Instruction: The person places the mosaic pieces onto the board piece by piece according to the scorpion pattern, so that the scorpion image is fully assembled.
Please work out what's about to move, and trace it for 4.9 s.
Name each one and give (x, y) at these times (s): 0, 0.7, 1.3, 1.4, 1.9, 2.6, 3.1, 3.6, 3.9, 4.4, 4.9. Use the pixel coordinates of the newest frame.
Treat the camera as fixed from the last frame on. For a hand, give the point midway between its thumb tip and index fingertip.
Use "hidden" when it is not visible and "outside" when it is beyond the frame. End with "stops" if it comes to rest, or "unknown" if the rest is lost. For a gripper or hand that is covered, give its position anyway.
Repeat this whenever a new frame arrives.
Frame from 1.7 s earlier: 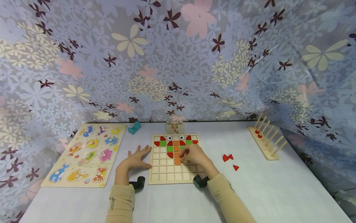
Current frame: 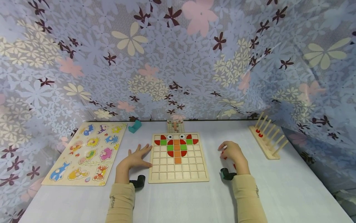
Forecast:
red quarter-circle mosaic tile: (214, 153) (197, 146) (184, 155) (182, 157) (178, 167) stops
red triangle mosaic tile: (231, 156) (231, 156) (231, 156) (231, 156) (231, 156) (231, 156) (231, 156) (231, 156) (231, 156) (231, 154) (214, 148)
right hand: (223, 153) (198, 146) (187, 155) (185, 156) (182, 164) (184, 165) (196, 153) (223, 148) (232, 151) (232, 154) (217, 145)

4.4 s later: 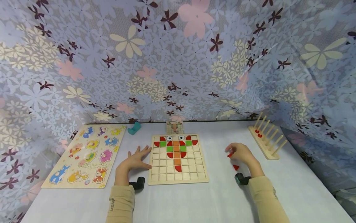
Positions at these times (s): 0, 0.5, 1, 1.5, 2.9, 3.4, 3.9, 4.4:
red triangle mosaic tile: (230, 155) (213, 149) (193, 155) (186, 167) stops
red triangle mosaic tile: (236, 167) (236, 167) (236, 167) (236, 167) hidden hidden (229, 165) (205, 158)
right hand: (232, 154) (216, 146) (197, 154) (189, 166) (209, 161) (229, 164) (231, 165) (207, 160)

